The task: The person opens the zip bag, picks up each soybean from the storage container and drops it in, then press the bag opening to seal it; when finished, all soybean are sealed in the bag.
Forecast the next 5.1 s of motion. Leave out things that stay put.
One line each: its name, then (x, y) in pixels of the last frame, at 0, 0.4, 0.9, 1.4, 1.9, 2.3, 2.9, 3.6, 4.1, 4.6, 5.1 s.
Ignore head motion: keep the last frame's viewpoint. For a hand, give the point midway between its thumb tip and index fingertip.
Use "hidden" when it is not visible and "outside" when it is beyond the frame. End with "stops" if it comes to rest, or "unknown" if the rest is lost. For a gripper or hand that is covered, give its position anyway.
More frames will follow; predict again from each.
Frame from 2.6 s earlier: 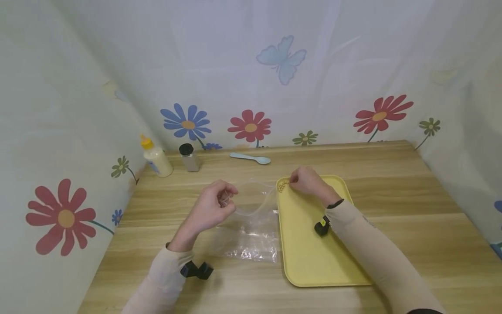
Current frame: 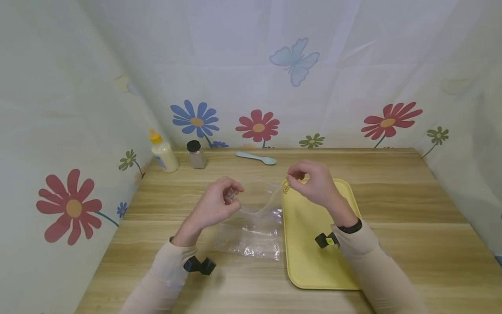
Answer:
small yellow soybean: (288, 178) (284, 181) (281, 183) (275, 186) hidden hidden hidden hidden hidden hidden hidden
right hand: (283, 176) (279, 180) (276, 184) (271, 188) (270, 189) (276, 183) (280, 176) (284, 174) (287, 177) (287, 179) (286, 181)

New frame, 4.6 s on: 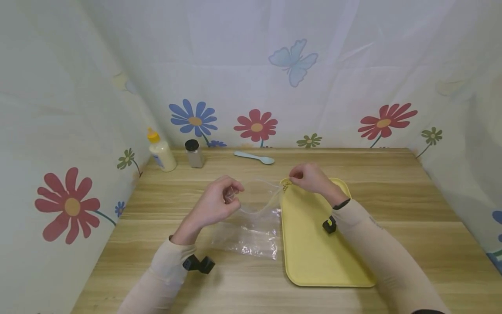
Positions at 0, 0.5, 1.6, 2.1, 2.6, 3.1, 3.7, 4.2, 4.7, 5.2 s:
small yellow soybean: hidden hidden hidden hidden hidden (290, 180) (290, 179) (287, 177) (285, 175) (283, 173)

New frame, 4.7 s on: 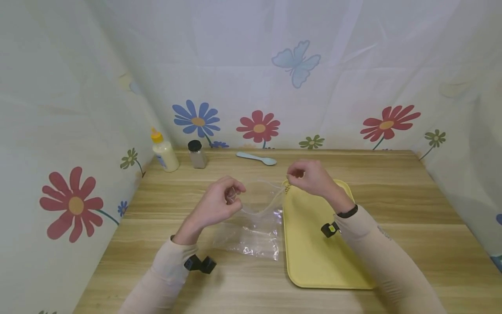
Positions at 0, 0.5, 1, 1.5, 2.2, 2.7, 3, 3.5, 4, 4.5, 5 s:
small yellow soybean: (288, 176) (285, 174) (281, 175) (273, 179) hidden hidden hidden hidden hidden hidden hidden
right hand: (283, 176) (281, 175) (277, 176) (269, 180) (263, 183) (269, 178) (273, 174) (278, 175) (279, 175) stops

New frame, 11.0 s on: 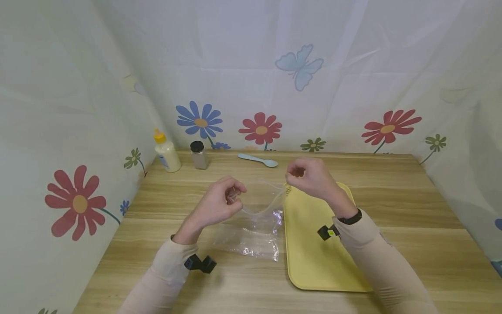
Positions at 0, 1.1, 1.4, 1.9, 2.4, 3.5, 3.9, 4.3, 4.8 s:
small yellow soybean: (286, 175) (273, 181) hidden hidden hidden hidden hidden hidden hidden
right hand: (283, 175) (269, 183) (267, 183) (271, 178) (275, 175) (280, 180) (282, 181) (283, 185) (284, 187)

